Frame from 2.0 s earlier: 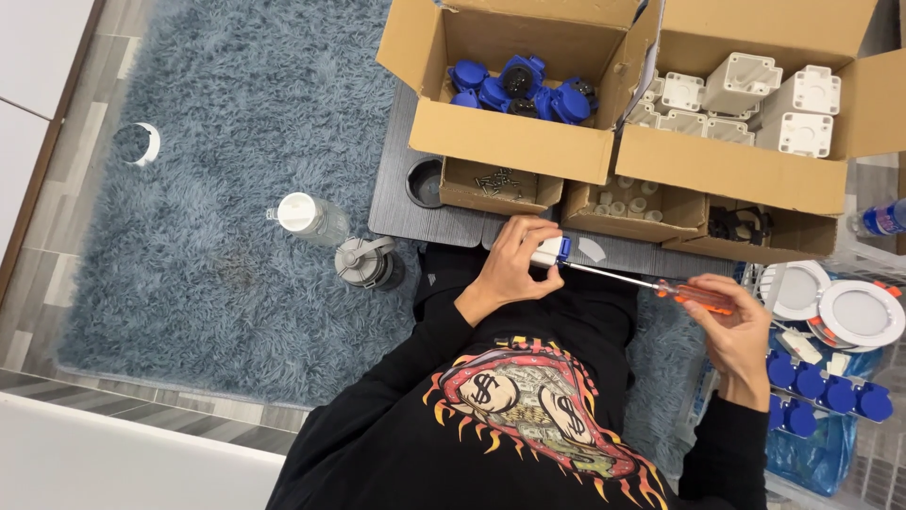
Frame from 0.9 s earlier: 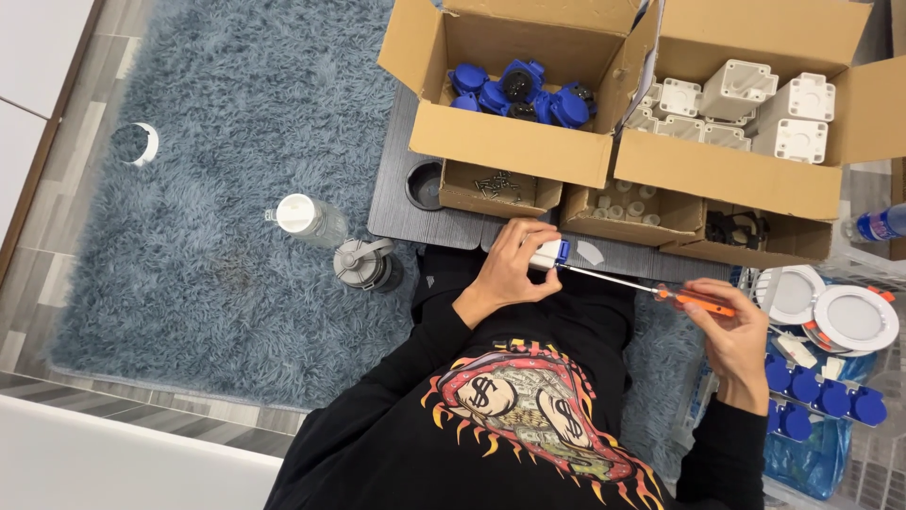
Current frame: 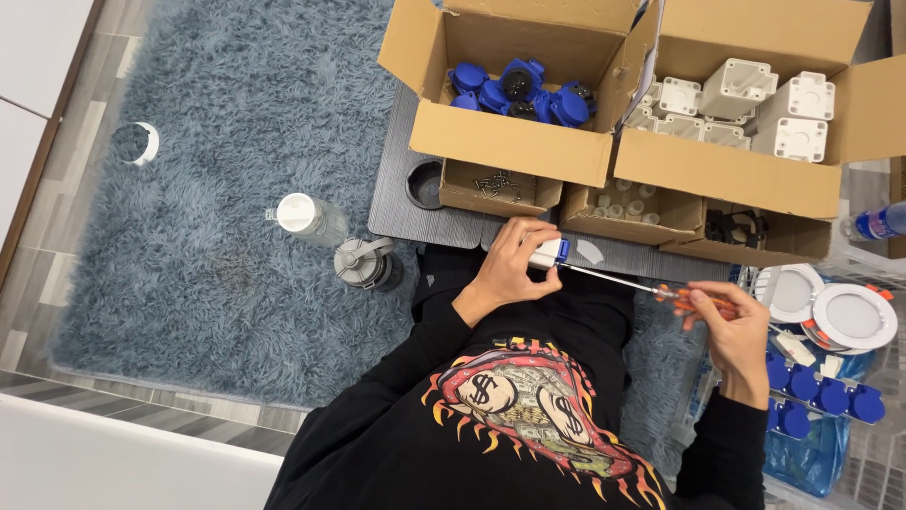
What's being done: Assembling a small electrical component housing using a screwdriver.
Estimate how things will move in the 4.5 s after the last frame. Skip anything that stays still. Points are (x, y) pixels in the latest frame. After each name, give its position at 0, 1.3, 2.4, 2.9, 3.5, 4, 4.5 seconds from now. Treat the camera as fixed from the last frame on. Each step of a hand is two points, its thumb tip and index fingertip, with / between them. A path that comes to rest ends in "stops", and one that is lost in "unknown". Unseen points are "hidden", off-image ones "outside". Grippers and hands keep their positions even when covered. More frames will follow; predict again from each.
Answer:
orange-handled screwdriver: (662, 292) (665, 292) (670, 292) (679, 291) (684, 287) (681, 288) (676, 292)
left hand: (552, 268)/(556, 234) (553, 268)/(556, 234) (556, 267)/(557, 233) (563, 256)/(571, 247) (531, 220)/(536, 203) (560, 270)/(559, 228) (545, 278)/(565, 253)
right hand: (694, 296)/(692, 285) (692, 306)/(699, 287) (703, 304)/(705, 293) (717, 307)/(719, 295) (717, 309)/(723, 294) (729, 302)/(725, 287) (725, 303)/(720, 293)

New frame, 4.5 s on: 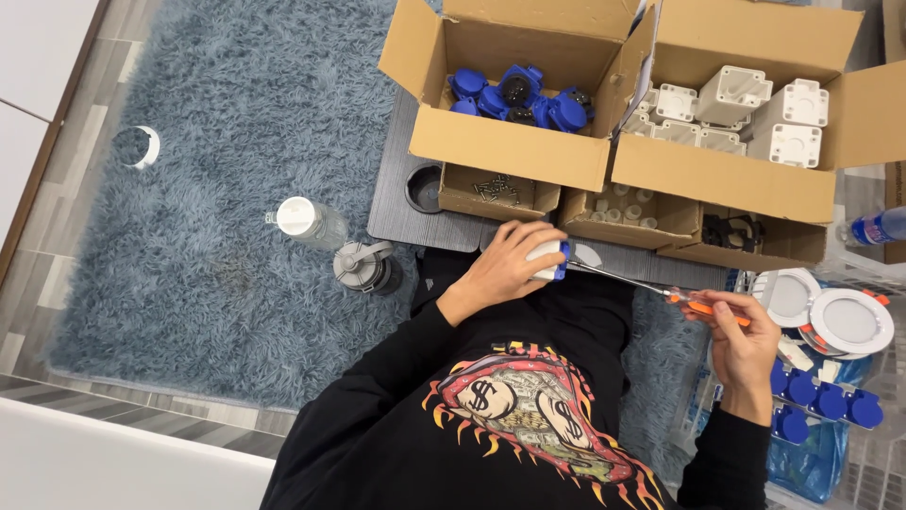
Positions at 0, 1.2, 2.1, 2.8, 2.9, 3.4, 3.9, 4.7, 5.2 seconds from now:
left hand: (542, 281)/(561, 255) (558, 271)/(559, 259) (559, 273)/(560, 260) (557, 271)/(560, 259) stops
right hand: (719, 305)/(713, 295) (710, 301)/(701, 293) (702, 296)/(683, 289) (684, 308)/(684, 288) (690, 296)/(676, 292) (690, 305)/(686, 288) (692, 305)/(688, 289) (696, 301)/(692, 295) (699, 291)/(686, 291)

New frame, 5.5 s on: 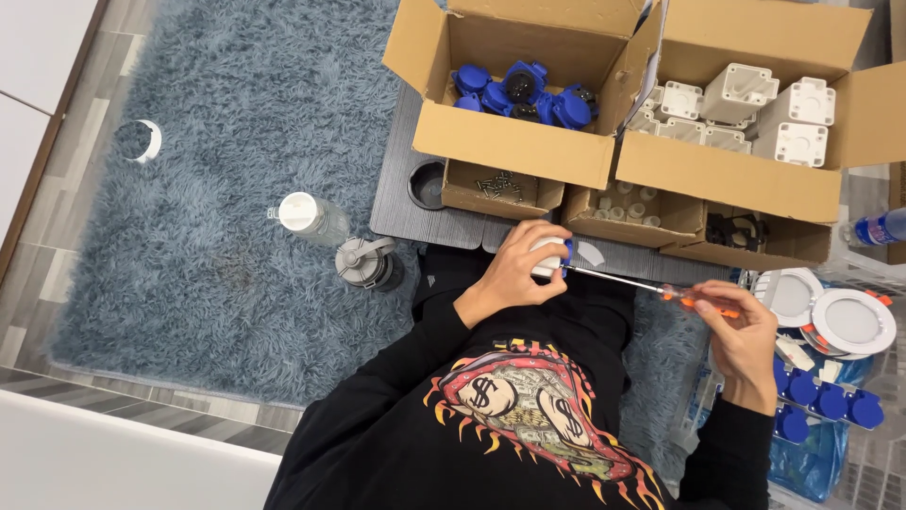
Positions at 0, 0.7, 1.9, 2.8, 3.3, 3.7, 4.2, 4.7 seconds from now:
orange-handled screwdriver: (667, 292) (662, 293) (667, 292) (685, 291) (679, 287) (676, 287) (676, 291) (670, 299)
left hand: (556, 272)/(564, 257) (556, 272)/(562, 259) (563, 267)/(566, 256) (526, 206)/(525, 204) (559, 272)/(564, 236) (566, 279)/(568, 226) (552, 274)/(571, 245) (564, 272)/(568, 258)
right hand: (700, 309)/(708, 294) (701, 297)/(691, 285) (705, 298)/(700, 287) (726, 301)/(726, 290) (721, 306)/(720, 291) (723, 297)/(719, 287) (725, 302)/(720, 293) (716, 307)/(713, 299)

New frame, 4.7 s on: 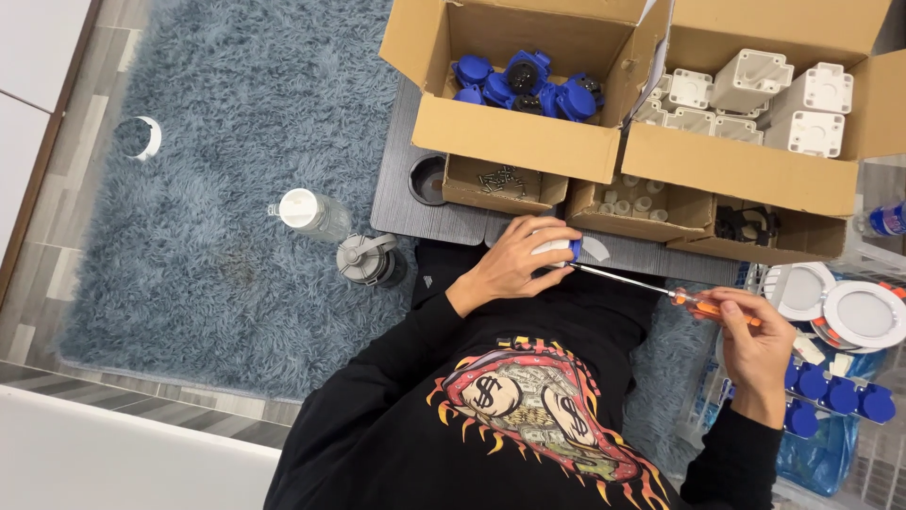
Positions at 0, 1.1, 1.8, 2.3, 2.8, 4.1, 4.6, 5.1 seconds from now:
right hand: (725, 305)/(722, 296) (726, 299)/(718, 293) (711, 300)/(708, 287) (716, 289)/(701, 278) (706, 305)/(708, 286) (710, 294)/(696, 288) (707, 313)/(714, 297) (720, 317)/(729, 301)

